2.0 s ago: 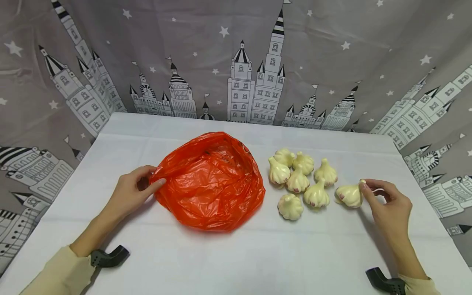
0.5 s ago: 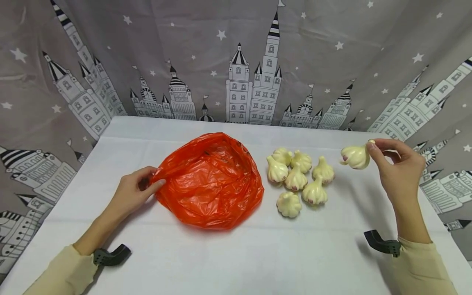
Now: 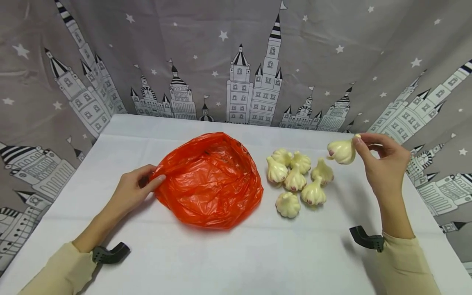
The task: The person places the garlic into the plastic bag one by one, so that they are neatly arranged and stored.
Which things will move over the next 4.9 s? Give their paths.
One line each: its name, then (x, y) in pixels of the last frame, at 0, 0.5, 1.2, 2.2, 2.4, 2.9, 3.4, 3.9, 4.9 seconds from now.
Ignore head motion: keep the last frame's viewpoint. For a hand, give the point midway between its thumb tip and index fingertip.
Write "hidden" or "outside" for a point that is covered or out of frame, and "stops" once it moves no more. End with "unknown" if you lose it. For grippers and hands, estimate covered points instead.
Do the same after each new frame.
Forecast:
white garlic bulb: (342, 152) (303, 147) (242, 143) (215, 140) (215, 144) (215, 152) (215, 155) (217, 152) (217, 152)
right hand: (348, 137) (305, 132) (238, 126) (210, 124) (209, 128) (208, 138) (209, 141) (212, 129) (226, 135)

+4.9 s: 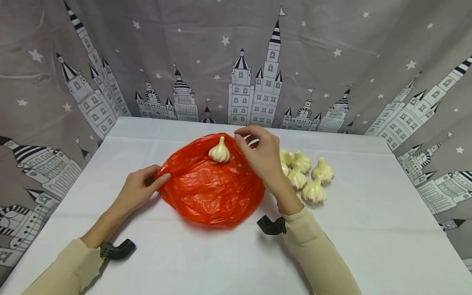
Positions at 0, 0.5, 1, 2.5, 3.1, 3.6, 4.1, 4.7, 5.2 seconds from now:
white garlic bulb: (314, 192) (314, 192) (314, 192) (314, 192) (317, 186) (322, 175) (321, 170) (325, 163) (324, 161)
right hand: (228, 134) (262, 143) (299, 146) (305, 178) (310, 173) (320, 162) (322, 158) (327, 150) (327, 149)

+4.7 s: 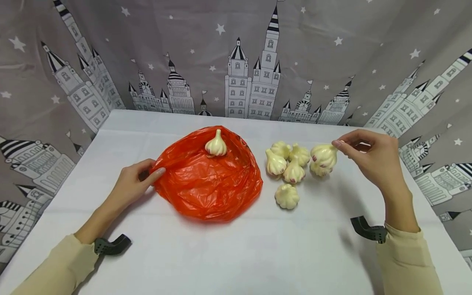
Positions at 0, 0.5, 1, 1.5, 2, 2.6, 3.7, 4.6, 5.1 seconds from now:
white garlic bulb: (324, 156) (324, 153) (320, 150) (306, 147) (276, 142) (242, 142) (232, 147) (234, 154) (235, 154)
right hand: (327, 143) (326, 141) (323, 139) (308, 135) (276, 129) (237, 129) (221, 137) (222, 144) (224, 139)

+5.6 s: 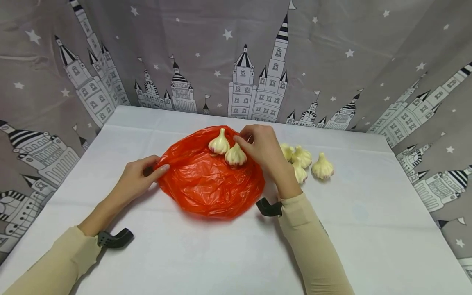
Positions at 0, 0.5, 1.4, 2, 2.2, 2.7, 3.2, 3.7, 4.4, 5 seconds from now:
white garlic bulb: (322, 167) (322, 167) (322, 167) (322, 167) (322, 167) (322, 167) (329, 196) (332, 191) (330, 179) (301, 171)
left hand: (161, 166) (158, 168) (152, 182) (152, 182) (152, 182) (152, 182) (153, 187) stops
right hand: (228, 139) (235, 146) (281, 166) (287, 165) (301, 161) (314, 168) (314, 176) (321, 169) (322, 157) (296, 149)

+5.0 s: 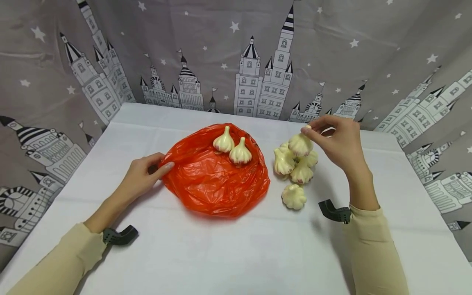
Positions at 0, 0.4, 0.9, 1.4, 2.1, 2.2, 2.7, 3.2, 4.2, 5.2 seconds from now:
white garlic bulb: (300, 144) (279, 143) (253, 143) (232, 141) (209, 140) (208, 142) (204, 150) (206, 155) stops
right hand: (298, 130) (274, 129) (245, 128) (222, 126) (201, 127) (199, 128) (196, 137) (198, 141) (205, 127) (230, 140)

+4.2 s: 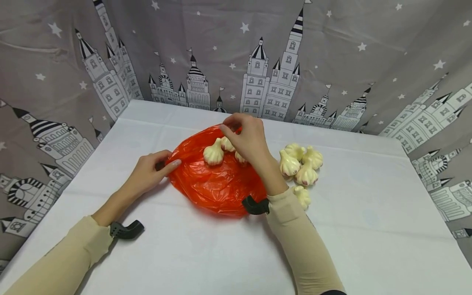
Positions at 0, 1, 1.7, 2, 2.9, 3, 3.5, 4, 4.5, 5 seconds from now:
right hand: (213, 126) (238, 139) (275, 145) (298, 147) (312, 153) (309, 156) (290, 181) (285, 187) (286, 182) (286, 183)

